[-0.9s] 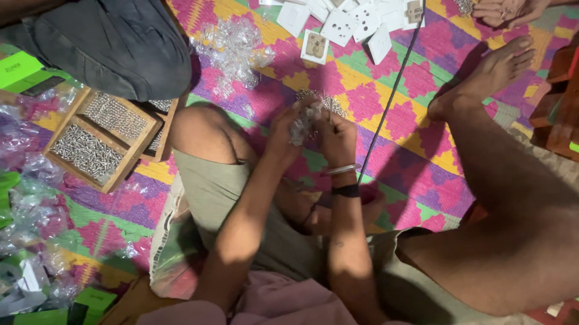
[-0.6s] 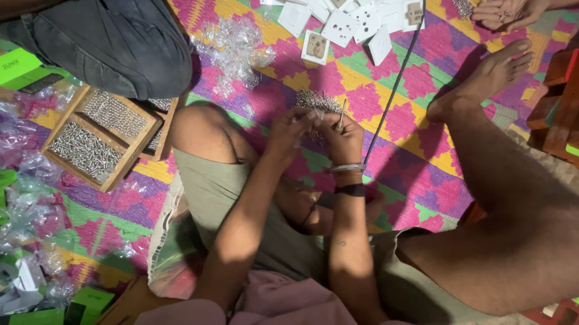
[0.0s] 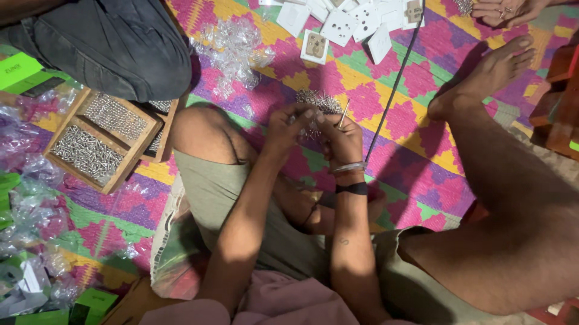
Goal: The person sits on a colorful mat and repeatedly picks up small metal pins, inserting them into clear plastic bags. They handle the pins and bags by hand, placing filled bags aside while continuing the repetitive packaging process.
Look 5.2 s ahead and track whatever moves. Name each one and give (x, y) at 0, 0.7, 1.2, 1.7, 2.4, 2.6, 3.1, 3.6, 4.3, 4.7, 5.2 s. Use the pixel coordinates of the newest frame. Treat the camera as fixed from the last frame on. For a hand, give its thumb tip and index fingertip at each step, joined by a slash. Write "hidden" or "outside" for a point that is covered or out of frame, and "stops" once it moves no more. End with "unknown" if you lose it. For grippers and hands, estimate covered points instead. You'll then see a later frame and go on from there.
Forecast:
small clear plastic bag of pins: (312, 118) (315, 117) (310, 119) (311, 119) (319, 127) (314, 119) (307, 120) (303, 125) (308, 120) (311, 120) (219, 149)
small thin screwdriver: (343, 117) (339, 114) hidden hidden hidden hidden (323, 124) (323, 127) hidden hidden hidden
left hand: (311, 114)/(314, 110) (316, 118)/(314, 116) (307, 115)/(308, 110) (310, 114)/(311, 111) (318, 126)/(319, 121) (308, 117)/(311, 115) (307, 113)/(310, 115) (299, 113)/(299, 116) (306, 115)/(300, 114) (311, 117)/(308, 113) (201, 148)/(202, 124)
right hand: (321, 116)/(322, 124) (325, 116)/(319, 123) (320, 124)/(323, 130) (317, 125)/(321, 132) (346, 118)/(346, 127) (322, 120)/(319, 129) (309, 127)/(311, 131) (308, 131)/(310, 135) (321, 125)/(314, 131) (323, 125)/(318, 130) (332, 120)/(324, 126)

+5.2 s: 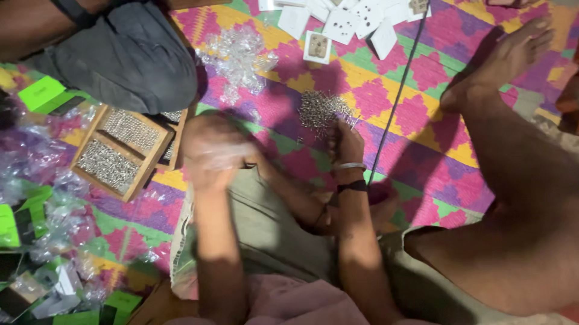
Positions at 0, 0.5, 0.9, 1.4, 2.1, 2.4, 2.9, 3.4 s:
small clear plastic bag of pins: hidden (287, 131) (295, 131) (318, 117) (315, 119) (320, 127) (315, 123) (321, 128)
small thin screwdriver: hidden hidden hidden (349, 117) (344, 117) (347, 115) (332, 112) hidden
left hand: (209, 155)/(208, 132) (268, 103)/(288, 100) (270, 106)/(298, 93) (317, 119)/(321, 117) (311, 113)/(316, 122) (318, 120)/(320, 126) (308, 119)/(311, 119) (317, 121)/(319, 118)
right hand: (340, 119)/(333, 126) (322, 115)/(323, 119) (306, 135)/(311, 116) (329, 119)/(333, 111) (327, 121)/(331, 114) (328, 121)/(326, 123) (329, 118)/(334, 128) (328, 132)/(331, 133)

